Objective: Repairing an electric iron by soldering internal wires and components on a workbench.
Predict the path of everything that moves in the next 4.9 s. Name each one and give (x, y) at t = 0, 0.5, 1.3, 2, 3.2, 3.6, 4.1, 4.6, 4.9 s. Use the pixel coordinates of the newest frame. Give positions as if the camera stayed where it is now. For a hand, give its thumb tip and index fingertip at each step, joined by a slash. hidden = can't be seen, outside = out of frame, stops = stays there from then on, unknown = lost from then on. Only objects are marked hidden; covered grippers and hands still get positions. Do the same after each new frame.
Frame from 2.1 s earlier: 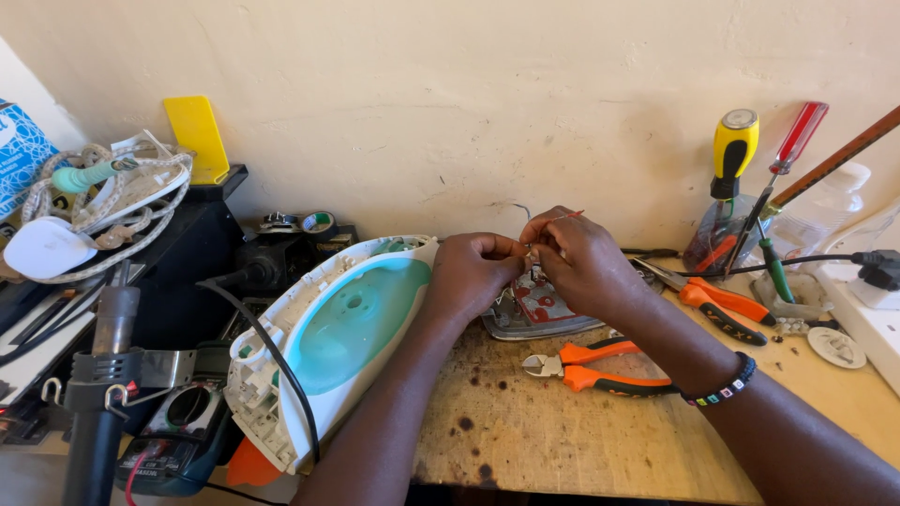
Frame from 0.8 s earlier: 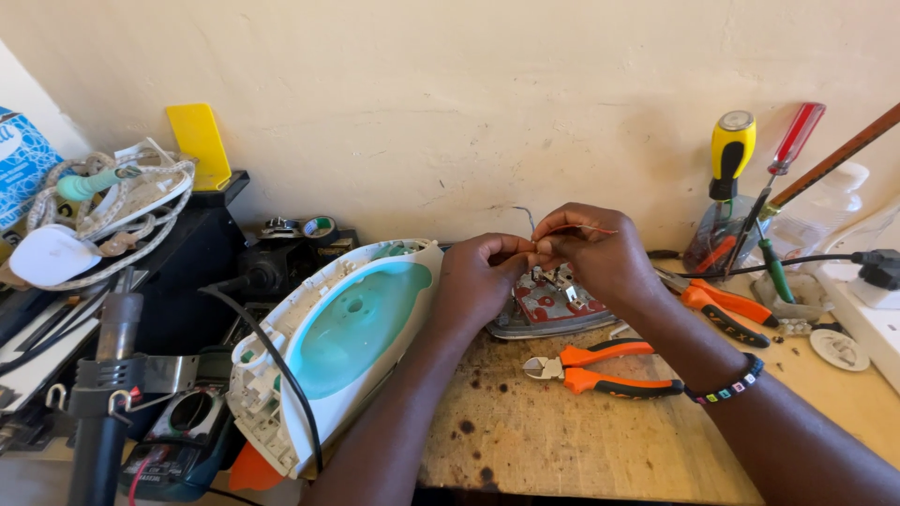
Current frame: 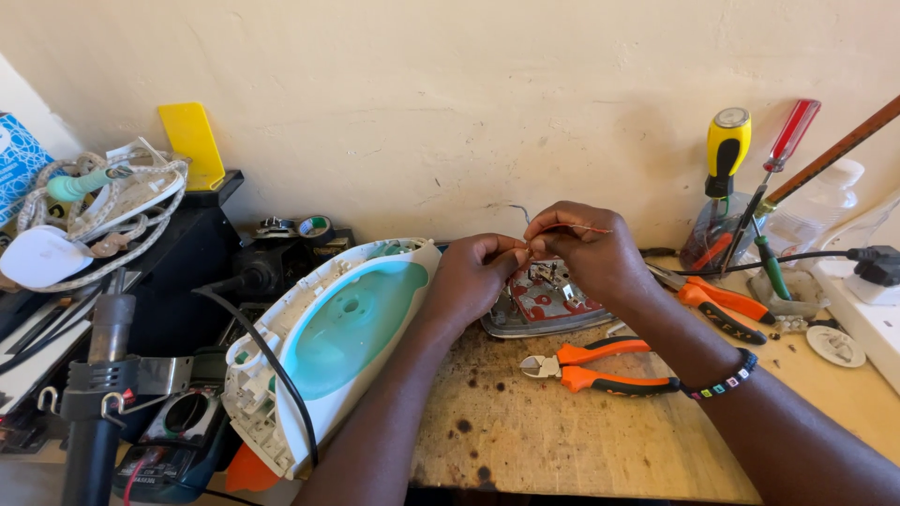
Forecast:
thin red wire: (571, 225) (569, 227) (577, 213) (554, 207) (549, 210) (577, 211) (543, 212) stops
left hand: (522, 254)/(530, 250) (522, 251)/(530, 248) (517, 267)/(516, 240) (523, 269)/(520, 242) (517, 266)/(504, 236) (519, 270)/(509, 239) (518, 266)/(515, 240) (521, 267)/(526, 254) (521, 266)/(526, 254)
right hand: (536, 239)/(525, 235) (526, 242)/(519, 239) (529, 267)/(517, 238) (530, 259)/(522, 236) (525, 270)/(525, 250) (526, 263)/(525, 250) (524, 258)/(523, 249) (525, 255)/(521, 247) (533, 256)/(526, 229)

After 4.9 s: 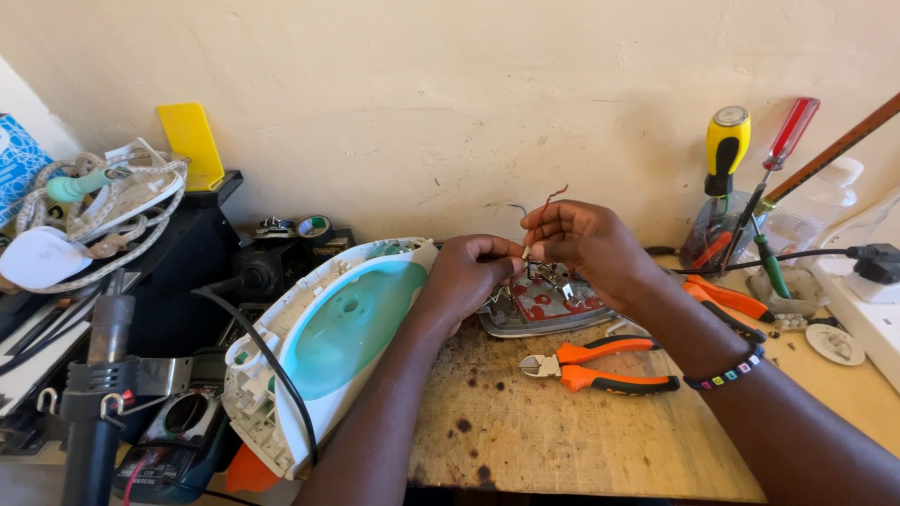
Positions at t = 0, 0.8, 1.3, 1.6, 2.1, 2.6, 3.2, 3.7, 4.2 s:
thin red wire: (544, 207) (528, 200) (529, 204) (555, 246) (548, 215) (552, 217) (550, 225) (533, 248) hidden
thin blue-grey wire: (523, 209) (523, 209) (523, 209) (523, 209) (522, 209) (519, 212) (501, 247) (488, 226) (487, 218)
left hand: (521, 265)/(526, 253) (519, 257)/(525, 252) (520, 259)/(524, 248) (493, 246)/(502, 227) (488, 183)/(500, 177) (484, 220)/(501, 208) (477, 247)/(502, 228) (476, 210)/(493, 190) (455, 183)/(482, 194)
right hand: (533, 255)/(526, 228) (532, 253)/(523, 230) (523, 243)/(519, 226) (561, 218)/(558, 200) (580, 223)/(566, 216) (543, 257)/(541, 239) (540, 273)/(529, 255) (539, 248)/(526, 231) (491, 268)/(479, 266)

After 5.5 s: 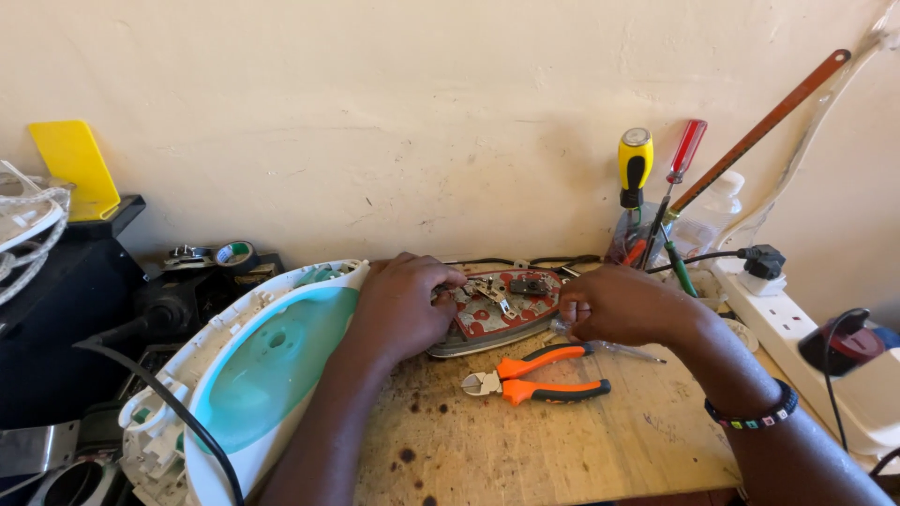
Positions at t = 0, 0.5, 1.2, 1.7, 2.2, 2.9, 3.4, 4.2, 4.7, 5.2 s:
grey and red iron soleplate: (492, 309) (502, 317) (502, 318) (510, 316) (511, 316) (522, 293) stops
orange diagonal cutters: (515, 381) (515, 381) (515, 381) (515, 381) (515, 381) (562, 218) (563, 181) (645, 205) (642, 219) (642, 219)
orange long-nose pliers: (630, 296) (630, 296) (630, 296) (630, 296) (630, 296) (630, 296) (630, 296) (630, 296) (641, 285) (653, 275)
clear tester screwdriver: (613, 346) (613, 346) (592, 244) (689, 168) hidden hidden hidden hidden hidden hidden
yellow and black screwdriver: (634, 159) (634, 159) (634, 159) (634, 159) (634, 159) (634, 159) (646, 137) (666, 121) (652, 128) (663, 126)
left hand: (449, 297)/(462, 281) (476, 309)/(481, 271) (480, 305)/(492, 279) (477, 302)/(488, 279) (476, 301)/(489, 281) (475, 262)/(473, 250) (582, 205)/(555, 187) (625, 220)/(604, 212) (586, 277)/(582, 267) (613, 261)/(618, 249)
right hand: (575, 325)/(563, 318) (592, 298)/(576, 288) (583, 248)/(571, 209) (685, 162)/(709, 115) (620, 231)/(604, 218) (574, 247)/(584, 228) (635, 174)/(619, 154) (666, 145)/(660, 128) (659, 145)/(651, 132) (670, 141)/(664, 133)

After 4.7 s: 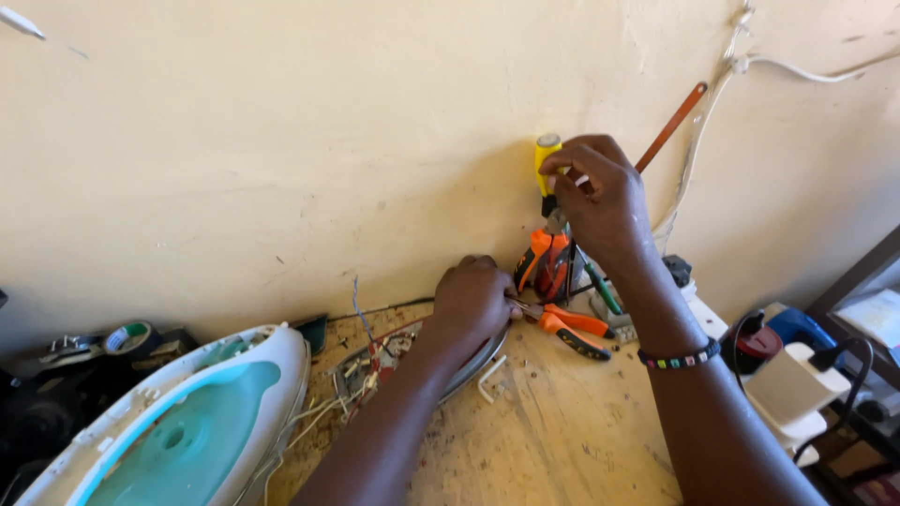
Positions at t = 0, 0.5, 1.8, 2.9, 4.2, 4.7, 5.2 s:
orange long-nose pliers: (554, 319) (563, 308) (557, 237) (551, 245) stops
small green screwdriver: (602, 290) (602, 290) (602, 290) (567, 340) (582, 229) stops
left hand: (515, 307)/(511, 297) (536, 290)/(540, 277) (561, 221)/(546, 181) (539, 256)/(522, 199) (395, 302)/(408, 289) (396, 301)/(407, 290) (409, 302)/(422, 293)
right hand: (556, 178)/(546, 167) (566, 174)/(559, 167) (570, 167)/(571, 162) (582, 342)/(571, 333) (591, 239)/(594, 201) (617, 324)/(611, 324) (559, 327)/(559, 330)

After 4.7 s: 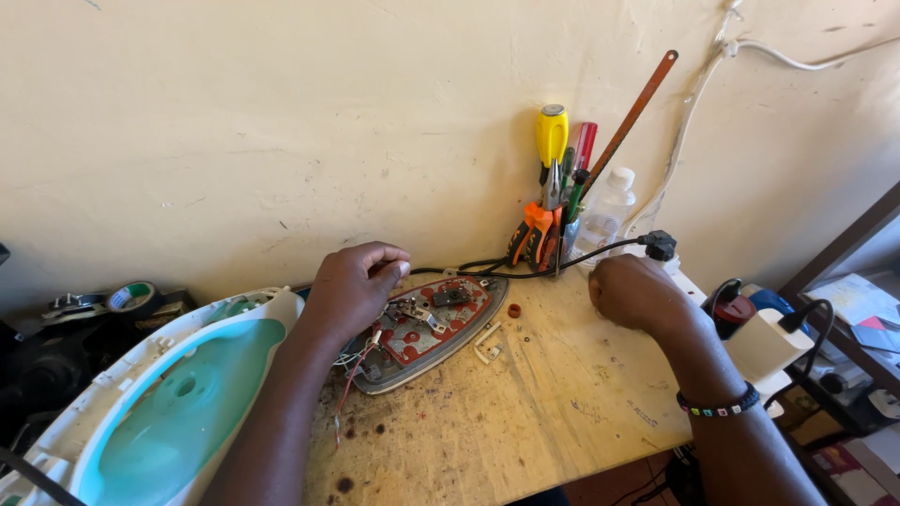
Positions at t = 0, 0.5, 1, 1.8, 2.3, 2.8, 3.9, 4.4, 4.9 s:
left hand: (398, 264)/(408, 254) (412, 263)/(423, 255) (425, 267)/(431, 250) (415, 261)/(421, 247) (417, 264)/(428, 250) (420, 264)/(428, 250) (414, 265)/(412, 253) (406, 289)/(411, 279) (408, 290)/(420, 284)
right hand: (605, 293)/(599, 294) (553, 291)/(552, 295) (434, 252)/(428, 238) (428, 264)/(432, 248) (429, 265)/(433, 251) (432, 263)/(431, 247) (437, 313)/(427, 306) (447, 324)/(441, 325) (451, 335)/(444, 332)

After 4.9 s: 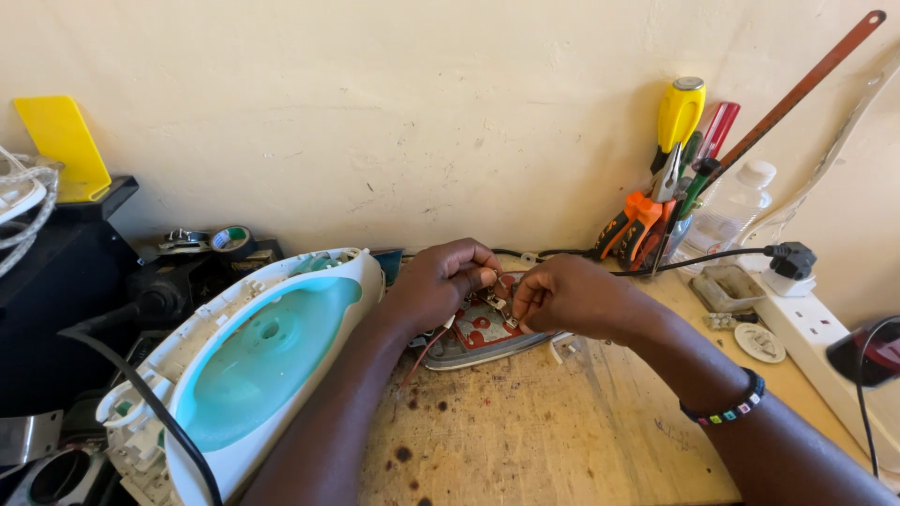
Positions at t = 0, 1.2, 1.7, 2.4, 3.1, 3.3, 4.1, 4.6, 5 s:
right hand: (527, 326)/(520, 322) (524, 341)/(521, 323) (519, 361)/(516, 274) (503, 347)/(503, 248) (499, 349)/(502, 252) (500, 350)/(502, 252) (499, 353)/(499, 254) (503, 347)/(492, 274) (504, 316)/(500, 311)

